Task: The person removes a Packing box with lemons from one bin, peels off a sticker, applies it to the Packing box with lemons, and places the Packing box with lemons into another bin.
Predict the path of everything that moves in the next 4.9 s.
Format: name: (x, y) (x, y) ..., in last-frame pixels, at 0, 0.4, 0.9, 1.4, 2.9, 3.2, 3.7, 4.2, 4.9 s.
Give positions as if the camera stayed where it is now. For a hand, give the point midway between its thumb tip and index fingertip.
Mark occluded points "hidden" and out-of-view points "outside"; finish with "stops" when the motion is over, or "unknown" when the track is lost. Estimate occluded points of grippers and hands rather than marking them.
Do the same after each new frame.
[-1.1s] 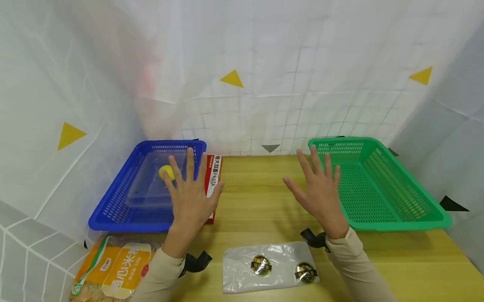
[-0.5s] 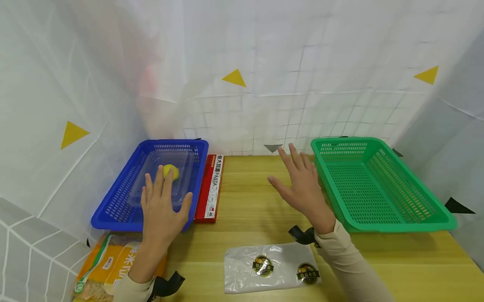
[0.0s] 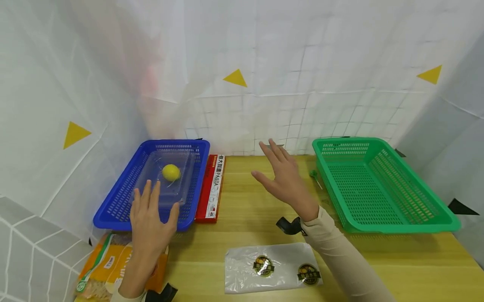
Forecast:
left hand: (172, 194) (154, 205) (132, 215) (117, 222) (127, 223) stops
right hand: (261, 159) (245, 156) (233, 154) (217, 152) (184, 161) (184, 165) (186, 165) (180, 169) (200, 156)

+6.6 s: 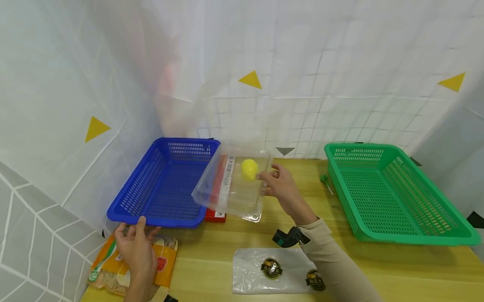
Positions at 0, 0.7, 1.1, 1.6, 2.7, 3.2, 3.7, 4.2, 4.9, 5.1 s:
clear plastic box with a lemon: (234, 180) (249, 185) (254, 189) (259, 195) (261, 199) (262, 199) (265, 199) stops
left hand: (139, 216) (140, 216) (140, 216) (140, 217) (234, 228) (240, 223) (239, 217) (238, 210) stops
right hand: (270, 169) (286, 172) (290, 177) (294, 184) (301, 175) (292, 176) (297, 184) (301, 191) (304, 200) (305, 201)

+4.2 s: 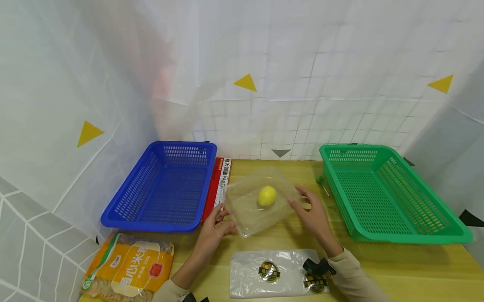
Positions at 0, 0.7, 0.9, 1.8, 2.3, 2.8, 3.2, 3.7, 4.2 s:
right hand: (297, 193) (301, 202) (301, 203) (303, 206) (308, 206) (309, 209) (294, 227) (276, 252) (289, 239)

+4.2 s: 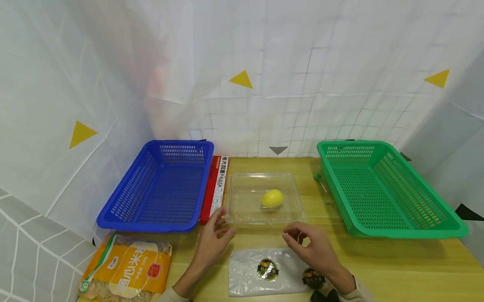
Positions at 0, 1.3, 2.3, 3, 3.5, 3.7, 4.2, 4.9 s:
round black and gold sticker: (267, 269) (267, 270) (265, 255) (265, 227) (264, 213) (263, 210) (263, 209) (262, 193)
left hand: (235, 218) (262, 267) (262, 257) (262, 227) (261, 215) (261, 213) (261, 211) (259, 193)
right hand: (287, 237) (271, 268) (275, 257) (276, 226) (275, 211) (274, 208) (274, 207) (272, 191)

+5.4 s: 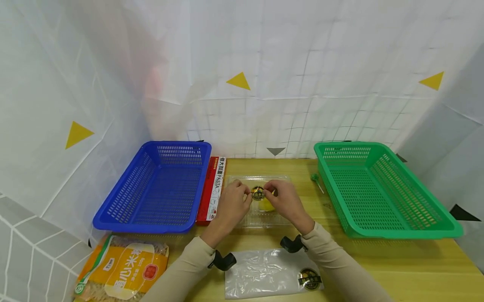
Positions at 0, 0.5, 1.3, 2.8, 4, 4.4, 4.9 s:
left hand: (255, 196) (259, 190) (264, 205) (249, 196) (236, 191) (235, 190) (232, 178)
right hand: (268, 191) (267, 190) (267, 201) (276, 200) (281, 197) (282, 197) (305, 196)

